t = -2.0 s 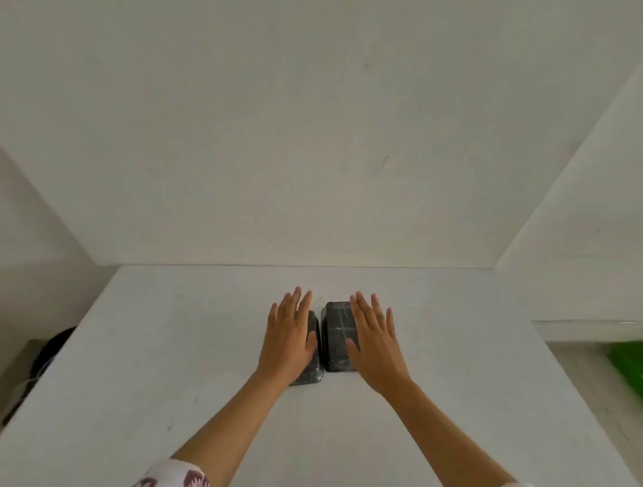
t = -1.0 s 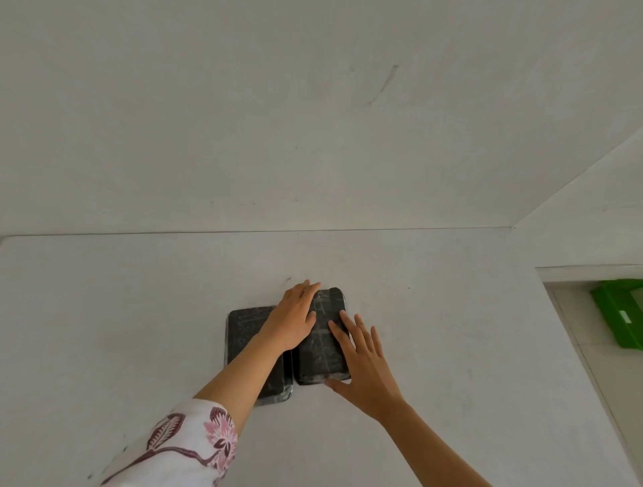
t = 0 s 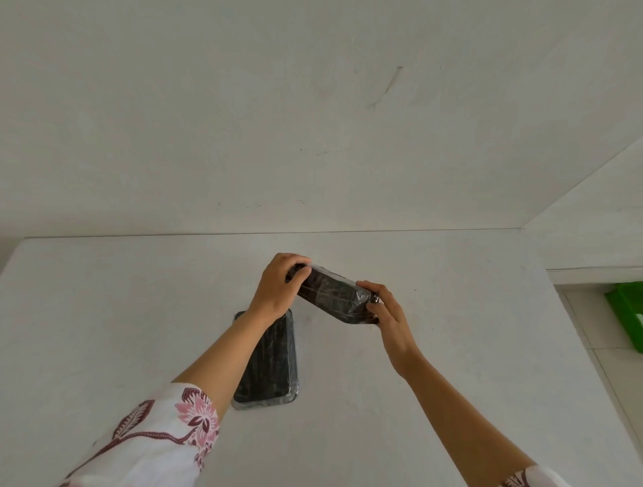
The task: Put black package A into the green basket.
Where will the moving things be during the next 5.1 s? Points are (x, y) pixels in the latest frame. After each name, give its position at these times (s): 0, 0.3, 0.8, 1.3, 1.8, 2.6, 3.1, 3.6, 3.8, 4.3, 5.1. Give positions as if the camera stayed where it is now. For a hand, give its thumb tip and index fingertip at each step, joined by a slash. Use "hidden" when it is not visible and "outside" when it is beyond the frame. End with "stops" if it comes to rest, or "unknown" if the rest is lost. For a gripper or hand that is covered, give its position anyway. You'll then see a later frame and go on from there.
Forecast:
black package labeled A: (335, 294) (337, 290) (333, 281) (339, 297) (329, 339) (375, 393) (606, 450) outside outside outside outside
left hand: (308, 266)/(312, 261) (310, 259)/(314, 251) (287, 250)/(277, 284) (271, 265)/(294, 281) (298, 280)/(303, 287) (323, 354)/(327, 345) (565, 421)/(549, 410) outside outside outside outside
right hand: (371, 305)/(357, 287) (381, 289)/(359, 286) (375, 272)/(377, 262) (363, 267)/(352, 276) (307, 296)/(329, 316) (446, 359)/(435, 340) outside outside outside outside outside

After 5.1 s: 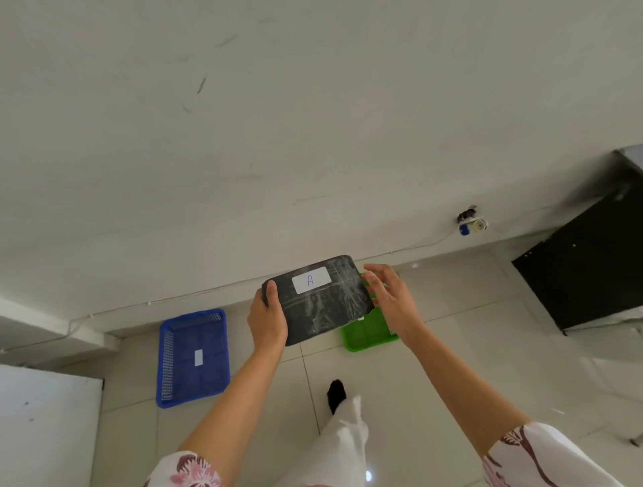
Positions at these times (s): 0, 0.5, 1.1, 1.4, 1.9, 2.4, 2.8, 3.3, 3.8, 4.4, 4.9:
black package labeled A: (318, 299) (353, 257) (353, 283) (350, 291) (356, 305) (360, 299) (352, 298) stops
left hand: (269, 281)/(279, 287) (316, 245)/(323, 253) (330, 277)/(333, 279) (331, 286)/(334, 287) (336, 307)/(331, 300) (342, 314)/(336, 302) (342, 314)/(336, 302) (342, 314)/(336, 302) (342, 313)/(336, 302) (353, 292)/(348, 283) (368, 253)/(363, 238)
right hand: (367, 274)/(363, 270) (387, 236)/(382, 236) (373, 265)/(368, 266) (365, 278)/(364, 275) (372, 294)/(370, 294) (376, 293)/(375, 293) (366, 289)/(367, 291) (357, 297)/(364, 288) (352, 306)/(360, 289) (368, 289)/(369, 279) (390, 246)/(389, 234)

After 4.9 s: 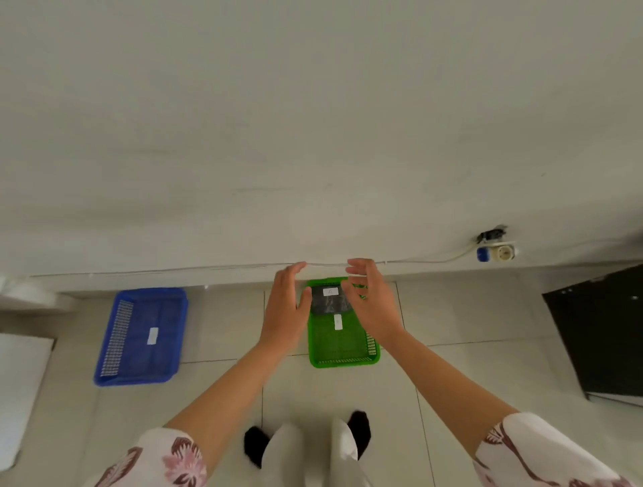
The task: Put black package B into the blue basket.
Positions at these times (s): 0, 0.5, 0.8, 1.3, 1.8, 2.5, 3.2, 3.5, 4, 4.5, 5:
left hand: (307, 286)/(307, 262) (11, 362)/outside outside outside outside unknown
right hand: (343, 281)/(347, 263) (62, 327)/(85, 286) outside outside outside outside outside outside outside outside outside

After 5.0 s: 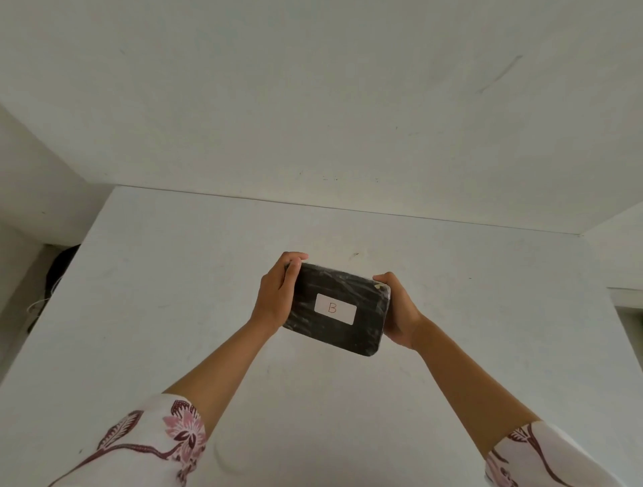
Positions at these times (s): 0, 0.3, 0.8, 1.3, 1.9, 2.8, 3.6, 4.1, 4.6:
black package labeled B: (336, 309) (333, 301) (351, 291) (438, 322) outside outside outside (588, 356) (542, 340)
left hand: (296, 259)/(307, 258) (293, 259)/(296, 266) (309, 260)/(314, 266) (384, 283)/(389, 278) (619, 385)/(601, 361) outside outside (549, 333)/(548, 320) (518, 328)/(516, 317)
right hand: (372, 277)/(352, 295) (374, 266)/(357, 267) (400, 263)/(383, 272) (501, 306)/(476, 306) outside outside outside (611, 346)/(601, 347) (564, 333)/(560, 335)

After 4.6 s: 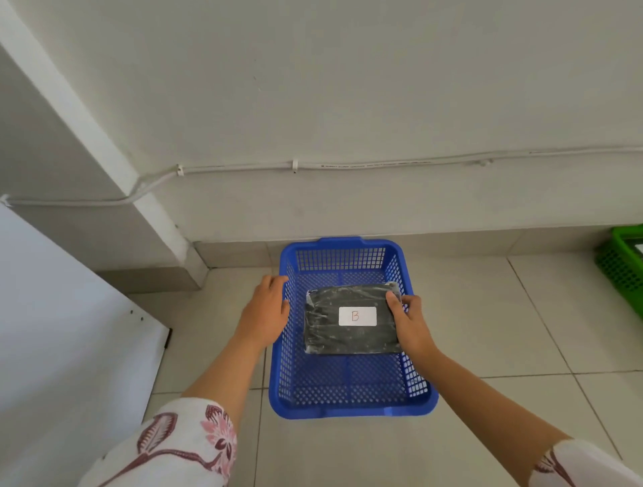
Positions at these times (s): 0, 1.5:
black package labeled B: (353, 319) (324, 281)
right hand: (389, 292)/(393, 301) (322, 294)/(351, 263)

